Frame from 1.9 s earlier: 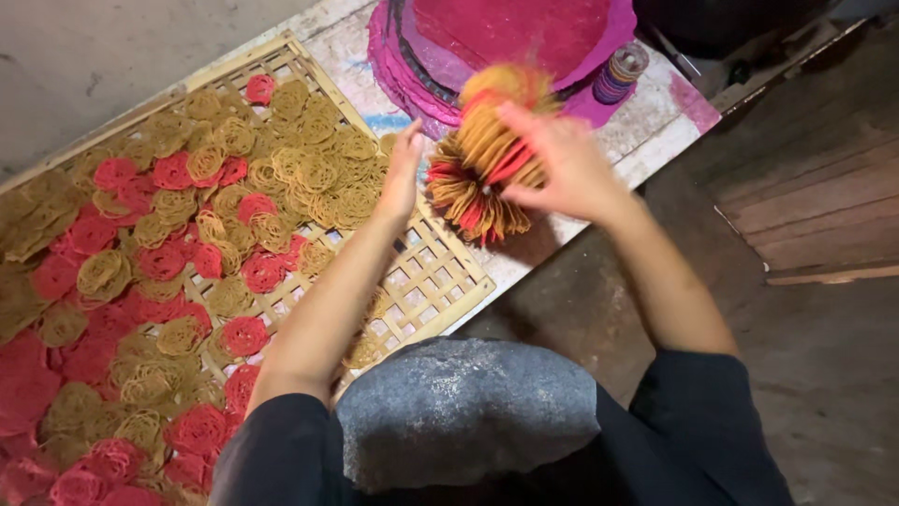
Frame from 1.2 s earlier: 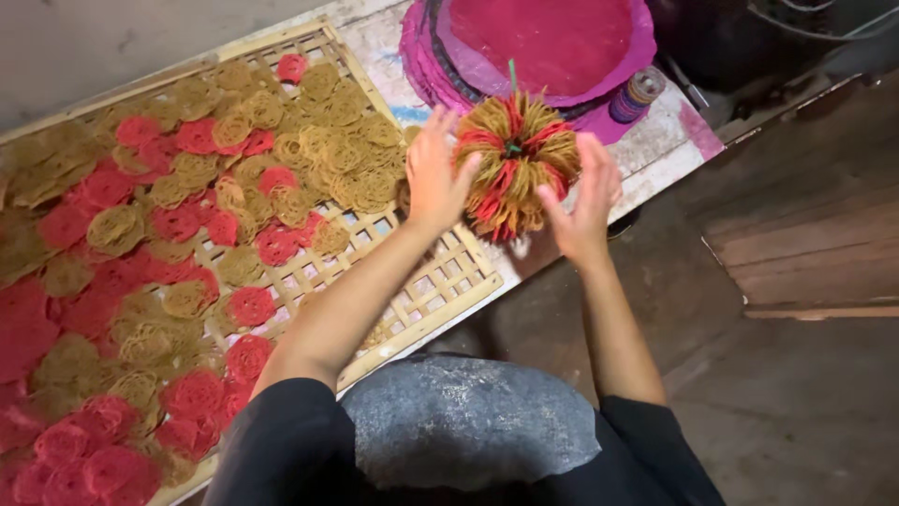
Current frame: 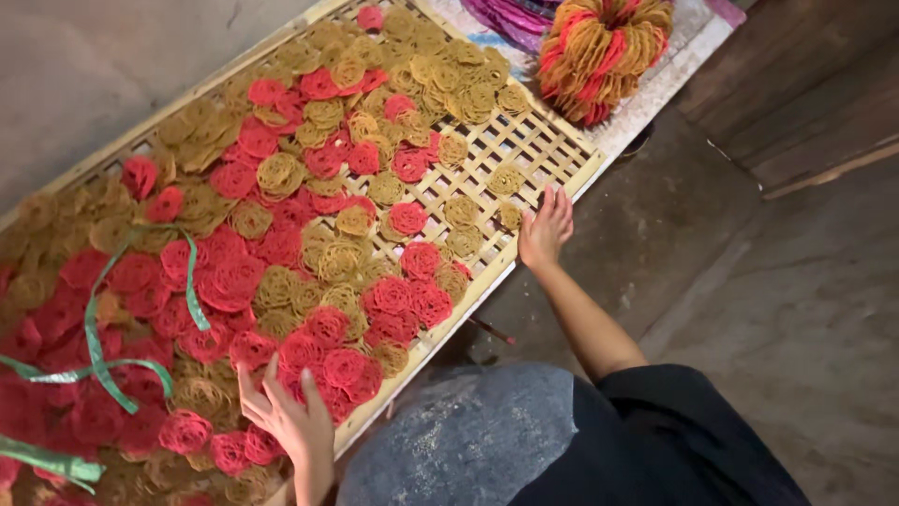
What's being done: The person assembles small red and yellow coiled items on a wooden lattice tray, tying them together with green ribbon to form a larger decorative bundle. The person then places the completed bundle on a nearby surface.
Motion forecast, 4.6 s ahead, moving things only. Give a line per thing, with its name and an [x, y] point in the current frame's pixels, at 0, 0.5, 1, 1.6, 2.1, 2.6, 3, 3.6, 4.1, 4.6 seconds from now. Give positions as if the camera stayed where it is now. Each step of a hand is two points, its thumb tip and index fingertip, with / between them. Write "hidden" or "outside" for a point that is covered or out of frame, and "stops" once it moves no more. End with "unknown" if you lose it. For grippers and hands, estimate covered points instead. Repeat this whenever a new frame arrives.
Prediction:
short green ribbon: [191, 278] [191, 278] [113, 325] [283, 322] [380, 282] [379, 292] [364, 286] [394, 325] [612, 225] [392, 282]
yellow coil: [461, 211] [461, 211] [461, 211] [461, 211] [461, 211] [461, 211] [461, 211] [461, 211] [437, 244] [415, 283]
left hand: [308, 374]/[275, 359] [324, 348]/[299, 326] [150, 341]/[116, 341] [330, 344]/[334, 330] [376, 344]/[376, 344] [387, 363]/[384, 341] [400, 363]/[396, 354] [398, 325]/[405, 329] [433, 259]/[441, 235] [386, 282]/[408, 271]
right hand: [526, 214]/[551, 187] [517, 225]/[545, 201] [436, 234]/[444, 200] [346, 347]/[326, 322] [399, 356]/[390, 336] [408, 360]/[412, 355] [414, 353]/[416, 356] [445, 328]/[433, 325] [596, 241]/[595, 249] [419, 283]/[419, 278]

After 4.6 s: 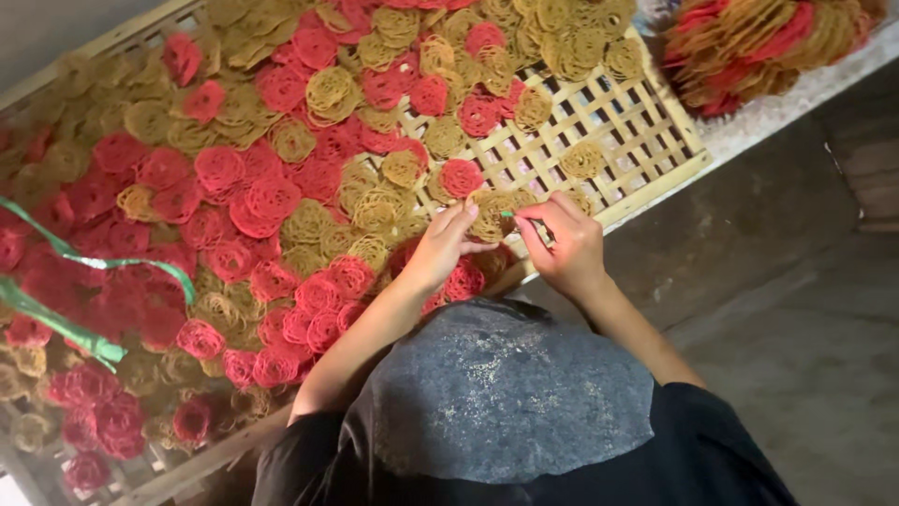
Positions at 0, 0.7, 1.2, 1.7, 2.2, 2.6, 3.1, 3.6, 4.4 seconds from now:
short green ribbon: [511, 215] [506, 225] [503, 230] [541, 201] [532, 187] [502, 199] [522, 212] [540, 224] [555, 220]
yellow coil: [490, 215] [499, 206] [518, 200] [534, 195] [537, 216] hidden hidden hidden [548, 217]
yellow coil: [521, 202] [521, 202] [521, 202] [508, 207] [496, 212] [494, 189] [503, 197] [530, 207] [541, 219]
yellow coil: [582, 159] [582, 159] [582, 159] [582, 159] [582, 159] [582, 159] [582, 159] [582, 159] [556, 159]
left hand: [470, 208]/[491, 201] [484, 223]/[495, 216] [480, 229]/[479, 217] [526, 189]/[525, 182] [493, 213]/[484, 188] [480, 187]/[483, 175] [490, 191]/[498, 183] [519, 203]/[523, 193] [552, 165]/[550, 146]
right hand: [521, 220]/[523, 215] [502, 223]/[504, 214] [489, 232]/[496, 223] [553, 193]/[562, 173] [539, 197]/[539, 190] [511, 205]/[512, 198] [504, 204]/[508, 196] [553, 221]/[545, 202] [562, 201]/[565, 195]

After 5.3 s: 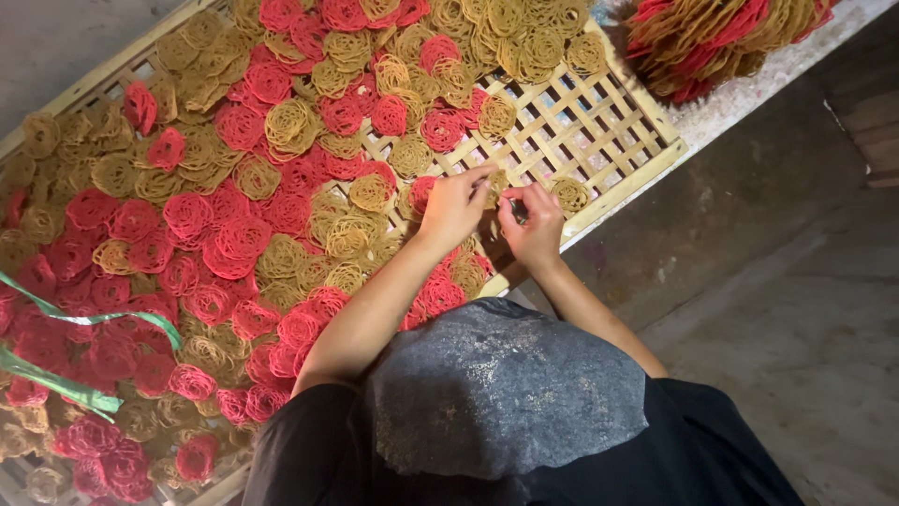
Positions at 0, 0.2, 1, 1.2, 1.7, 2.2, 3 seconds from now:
short green ribbon: hidden hidden [513, 255] [522, 246] [527, 247] [481, 197] hidden
yellow coil: [494, 184] [495, 194] [524, 208] [521, 212] [516, 219] hidden hidden
yellow coil: [567, 194] [567, 194] [567, 194] [567, 194] [556, 167] [473, 179] [474, 178]
left hand: [489, 182]/[494, 166] [485, 186]/[493, 173] [524, 201]/[532, 192] [541, 204]/[550, 190] [561, 184]/[563, 169] [463, 188]/[462, 169] [464, 184]/[467, 171]
right hand: [502, 201]/[507, 199] [503, 200]/[507, 198] [545, 216]/[542, 198] [548, 208]/[545, 202] [550, 223]/[552, 214] [494, 192]/[495, 187] [480, 197]/[485, 193]

